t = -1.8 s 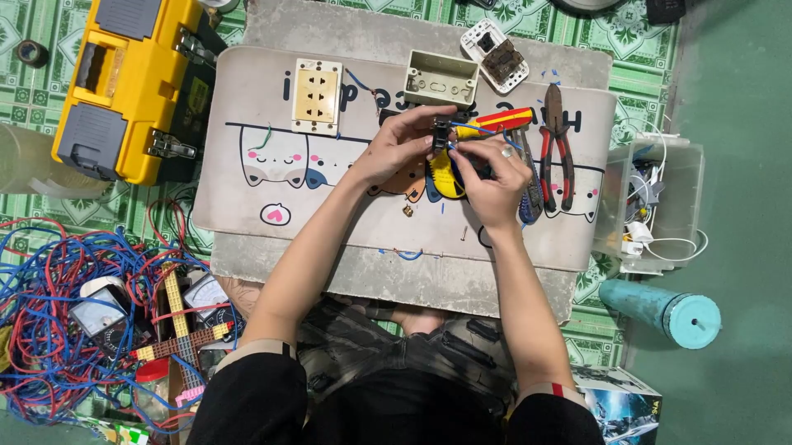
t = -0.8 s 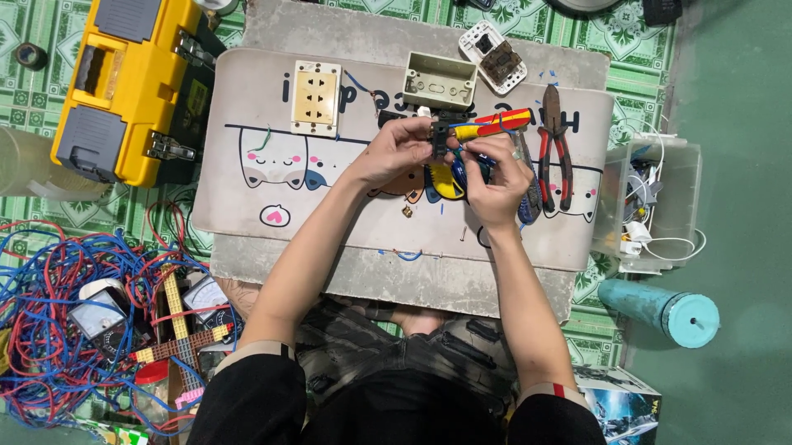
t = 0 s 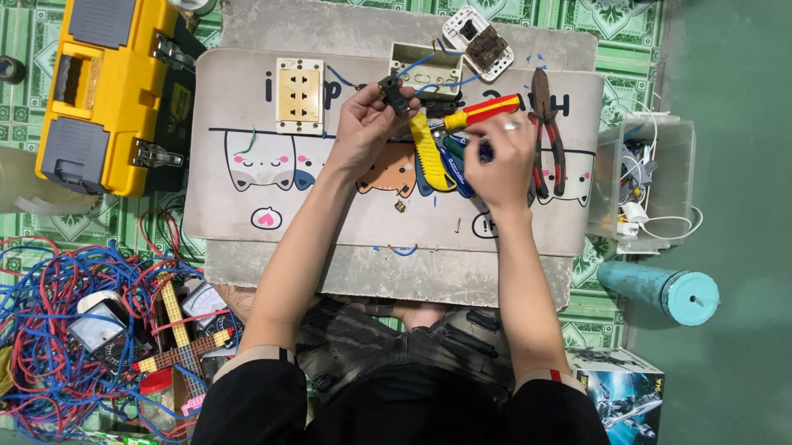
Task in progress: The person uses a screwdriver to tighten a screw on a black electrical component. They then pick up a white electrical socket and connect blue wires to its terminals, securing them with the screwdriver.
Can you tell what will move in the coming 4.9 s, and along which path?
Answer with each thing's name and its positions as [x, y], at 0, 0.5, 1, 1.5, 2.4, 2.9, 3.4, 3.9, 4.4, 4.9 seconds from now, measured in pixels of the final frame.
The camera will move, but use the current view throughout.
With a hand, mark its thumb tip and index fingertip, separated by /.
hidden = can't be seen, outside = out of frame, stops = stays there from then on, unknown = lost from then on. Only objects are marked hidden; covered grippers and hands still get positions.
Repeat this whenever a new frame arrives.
black electrical component with blue wires: [395, 95] [392, 94] [409, 111] [418, 119] [420, 119] [420, 115] [436, 126] [433, 123] [424, 116] [413, 105]
green-handled screwdriver: [453, 146] [455, 143] [475, 171] [468, 174] [460, 173] [457, 162] [469, 180] [467, 189] [481, 156] [451, 168]
left hand: [398, 110]/[402, 86] [395, 109]/[402, 82] [409, 121]/[415, 98] [418, 126]/[425, 108] [422, 129]/[428, 108] [425, 125]/[430, 105] [439, 142]/[445, 121] [440, 138]/[443, 120] [427, 128]/[429, 108] [414, 115]/[418, 95]
right hand: [476, 134]/[467, 131] [466, 134]/[464, 125] [478, 176]/[477, 169] [465, 178]/[466, 167] [442, 167]/[450, 167] [446, 151]/[451, 147] [439, 157]/[447, 162] [438, 155]/[450, 163] [465, 153]/[457, 134] [435, 156]/[441, 154]

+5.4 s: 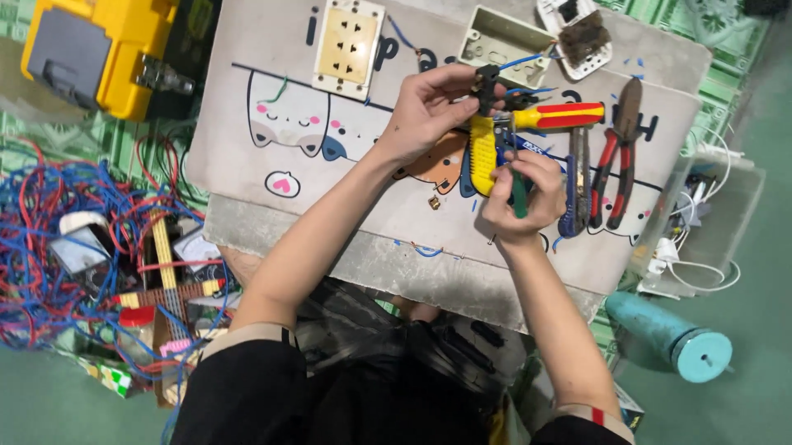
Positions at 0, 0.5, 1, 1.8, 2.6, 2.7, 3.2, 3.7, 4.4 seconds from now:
green-handled screwdriver: [517, 183] [515, 181] [513, 178] [509, 183] [516, 172] [519, 168] [512, 160] stops
right hand: [509, 169]/[515, 166] [505, 169]/[517, 170] [503, 166]/[512, 167] [501, 175]/[502, 173] [504, 159]/[514, 158] [504, 152]/[518, 155] stops

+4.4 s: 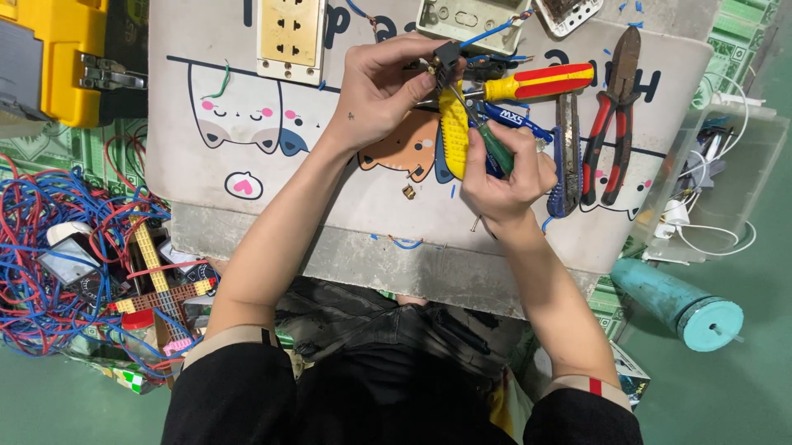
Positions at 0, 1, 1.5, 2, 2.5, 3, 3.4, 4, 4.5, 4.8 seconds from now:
right hand: [475, 128]/[491, 128] [472, 132]/[491, 130] [479, 125]/[488, 125] [466, 128]/[483, 121] [465, 127]/[487, 122] [472, 125]/[488, 129] [475, 123]/[491, 126] [472, 124]/[488, 126] [473, 125]/[483, 125] [456, 130]/[488, 112]

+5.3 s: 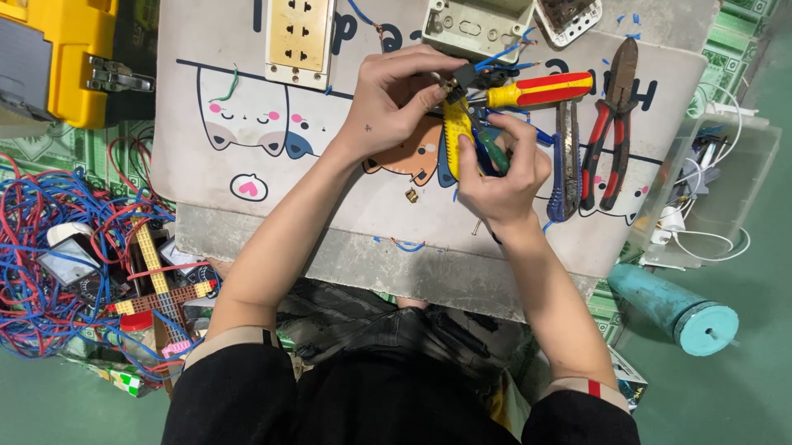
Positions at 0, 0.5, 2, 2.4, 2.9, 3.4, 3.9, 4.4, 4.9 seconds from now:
black electrical component with blue wires: [460, 82] [460, 79] [460, 80] [461, 67] [446, 61] [452, 68] [462, 60] [462, 63] [469, 66]
left hand: [446, 83]/[463, 66] [446, 82]/[463, 63] [446, 80]/[463, 65] [448, 81]/[457, 45] [438, 81]/[447, 42] [444, 85]/[456, 52] [445, 79]/[450, 52] [446, 83]/[459, 57] [450, 84]/[458, 59]
right hand: [463, 136]/[492, 121] [461, 133]/[493, 120] [478, 126]/[486, 127] [477, 129]/[493, 127] [478, 134]/[489, 128] [478, 131]/[490, 124] [478, 129]/[488, 115] [471, 139]/[482, 125] [475, 136]/[483, 123]

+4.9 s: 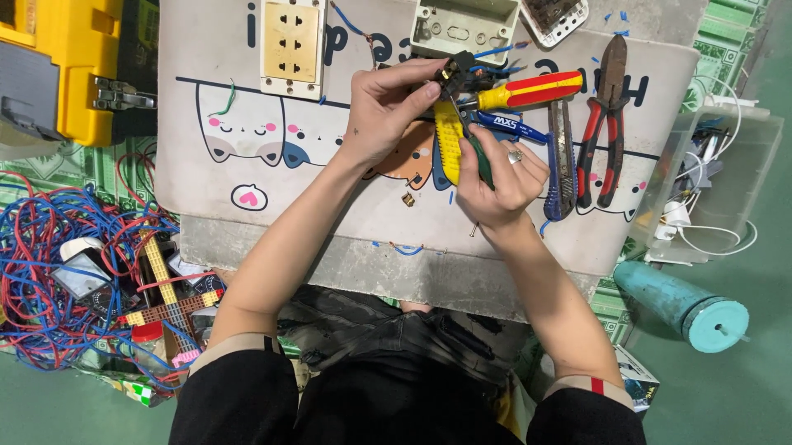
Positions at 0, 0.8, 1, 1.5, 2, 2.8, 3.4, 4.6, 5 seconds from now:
black electrical component with blue wires: [455, 72] [461, 85] [451, 65] [449, 67] [453, 73] [458, 73] [463, 86] [454, 72] [455, 76]
green-handled screwdriver: [475, 148] [491, 158] [478, 146] [480, 148] [479, 147] [482, 145] [489, 157] [479, 153] [470, 135]

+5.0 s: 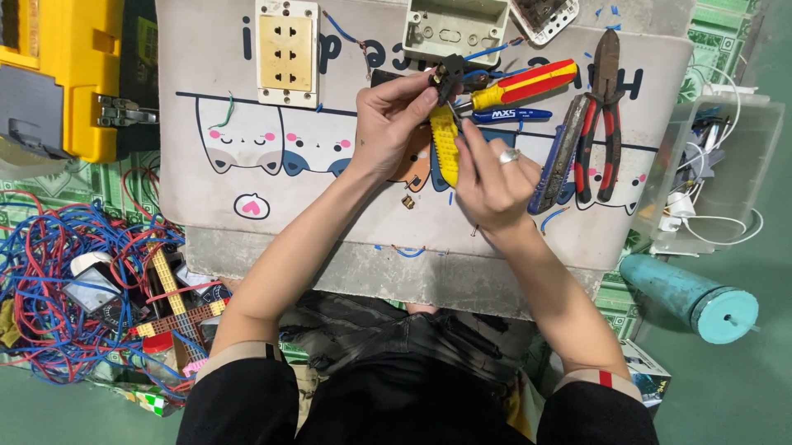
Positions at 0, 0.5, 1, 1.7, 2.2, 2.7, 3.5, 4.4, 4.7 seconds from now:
black electrical component with blue wires: [447, 78] [447, 83] [447, 76] [446, 74] [451, 78] [450, 79] [421, 49] [436, 147] [444, 204]
green-handled screwdriver: [464, 136] [476, 152] [487, 150] [483, 150] [469, 136] [474, 142] [490, 156] [507, 165] hidden
left hand: [436, 98]/[440, 79] [433, 100]/[436, 78] [437, 95]/[444, 70] [436, 90]/[443, 70] [437, 93]/[439, 74] [437, 95]/[435, 73] [420, 70]/[412, 21] [434, 158]/[438, 99] [437, 206]/[463, 191]
right hand: [459, 138]/[466, 124] [465, 137]/[468, 122] [473, 132]/[471, 120] [468, 134]/[471, 121] [466, 136]/[470, 120] [471, 134]/[469, 119] [476, 142]/[476, 129] [497, 136]/[523, 125] [478, 164]/[475, 144]

